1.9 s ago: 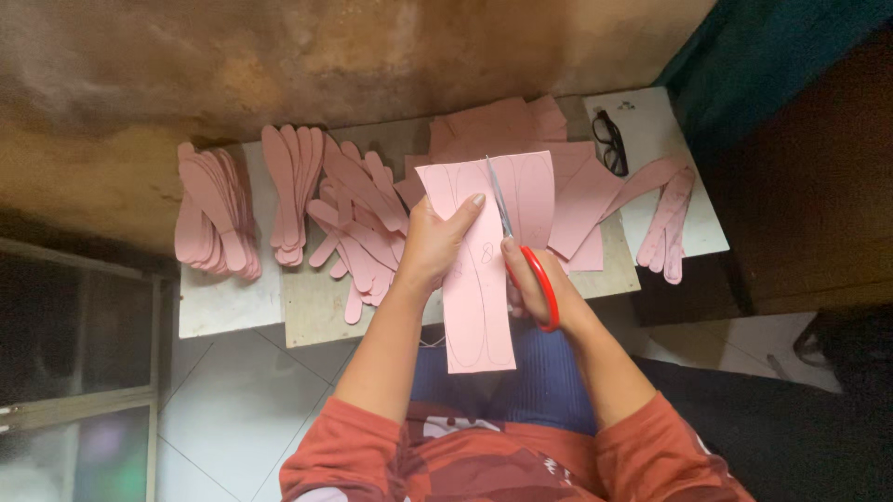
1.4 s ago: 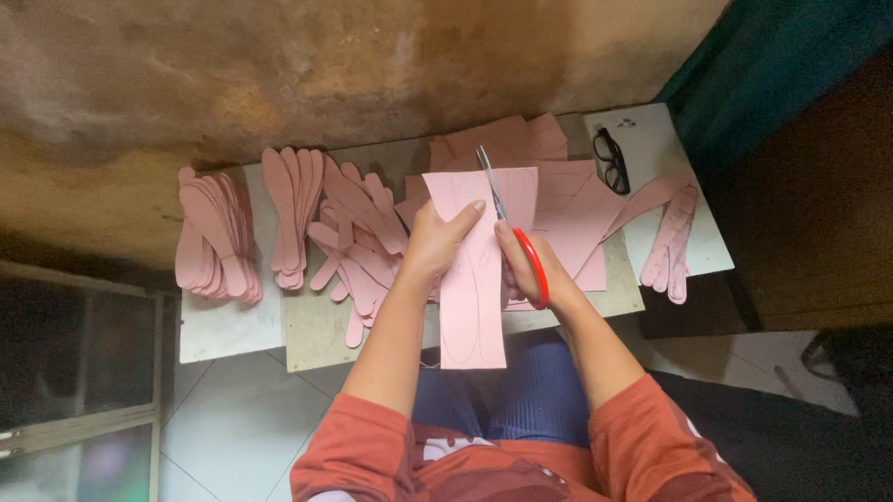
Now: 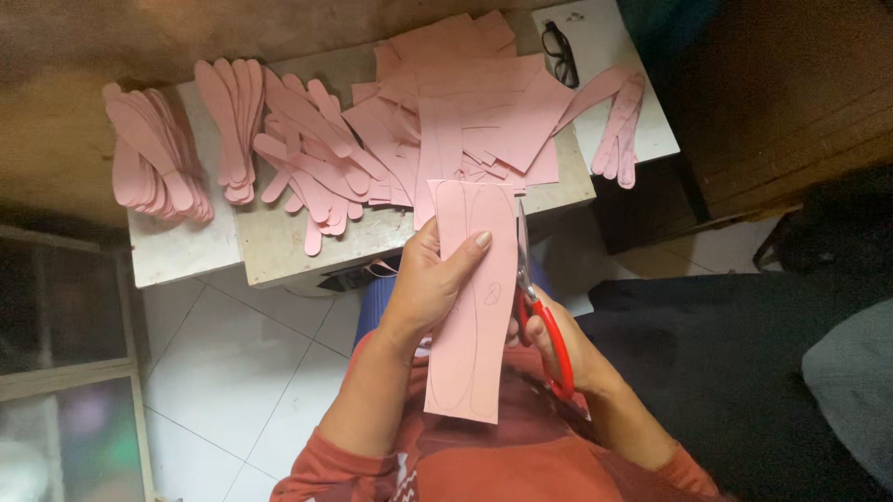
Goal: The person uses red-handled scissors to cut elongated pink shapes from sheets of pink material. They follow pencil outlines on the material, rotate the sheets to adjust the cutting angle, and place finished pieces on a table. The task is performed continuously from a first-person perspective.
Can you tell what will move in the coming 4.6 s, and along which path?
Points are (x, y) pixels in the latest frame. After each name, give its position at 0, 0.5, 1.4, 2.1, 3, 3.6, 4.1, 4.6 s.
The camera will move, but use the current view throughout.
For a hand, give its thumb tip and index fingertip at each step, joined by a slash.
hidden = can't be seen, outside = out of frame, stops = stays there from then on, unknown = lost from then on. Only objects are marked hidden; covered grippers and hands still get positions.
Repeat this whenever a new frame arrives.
red-handled scissors: (526, 286) (517, 290) (532, 288) (535, 286) (542, 291) (534, 253) (539, 257) (529, 270)
pink sheet with two outlines marked 8: (473, 297) (462, 307) (470, 319) (465, 319) (456, 324) (426, 245) (424, 253) (385, 230)
left hand: (485, 235)/(488, 218) (473, 245)/(476, 232) (492, 261)/(497, 240) (493, 263)/(500, 242) (494, 281)/(502, 268) (487, 240)/(519, 254) (485, 251)/(505, 251) (444, 234)/(451, 214)
right hand: (537, 329)/(496, 302) (516, 322)/(494, 313) (524, 308)/(510, 292) (534, 306)/(524, 321) (555, 317)/(529, 328) (536, 278)/(499, 287) (546, 287)/(498, 280) (538, 296)/(504, 305)

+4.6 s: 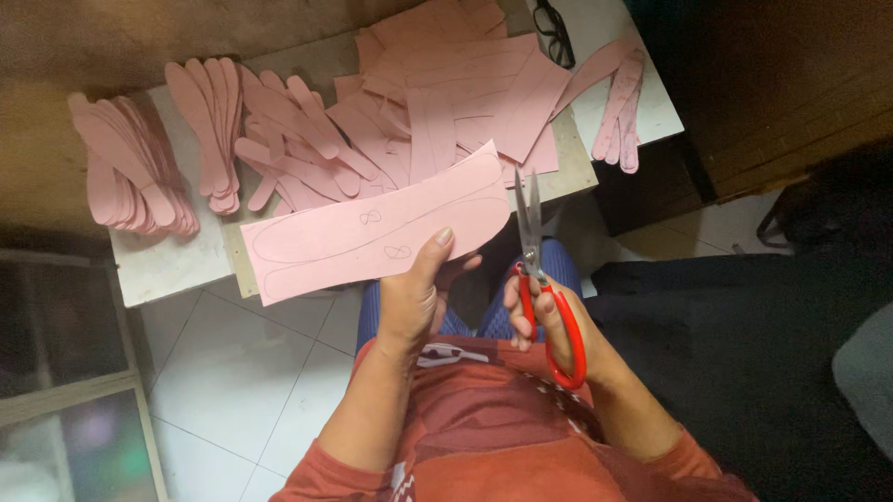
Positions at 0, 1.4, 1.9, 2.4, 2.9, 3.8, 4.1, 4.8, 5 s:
red-handled scissors: (533, 268) (528, 279) (526, 287) (518, 283) (520, 285) (522, 289) (516, 286) (523, 290) (523, 287)
pink sheet with two outlines marked 8: (380, 234) (381, 236) (378, 227) (389, 164) (404, 163) (413, 143) (440, 144) (441, 152) (441, 153)
left hand: (442, 236)/(448, 213) (451, 248)/(456, 236) (444, 247)/(449, 233) (478, 227)/(473, 212) (484, 237)/(487, 226) (452, 220)/(439, 191) (463, 225)/(450, 199) (462, 229)/(449, 203) (456, 218)/(450, 197)
right hand: (543, 297)/(508, 304) (537, 312)/(509, 309) (541, 317)/(527, 330) (520, 310)/(500, 307) (531, 317)/(506, 320) (526, 320)/(536, 336) (529, 306)/(510, 325) (526, 313)/(536, 337) (526, 309)/(539, 332)

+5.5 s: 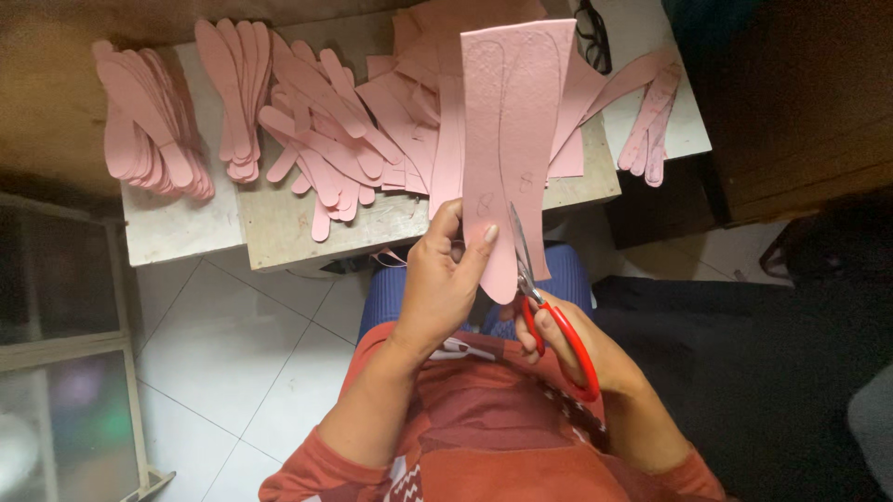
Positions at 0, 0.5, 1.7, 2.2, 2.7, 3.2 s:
pink sheet with two outlines marked 8: (507, 160) (506, 167) (511, 207) (505, 207) (504, 212) (520, 221)
right hand: (542, 312)/(516, 324) (536, 313)/(518, 332) (524, 334)/(509, 324) (518, 316)/(511, 315) (521, 324)/(517, 320) (527, 312)/(517, 298)

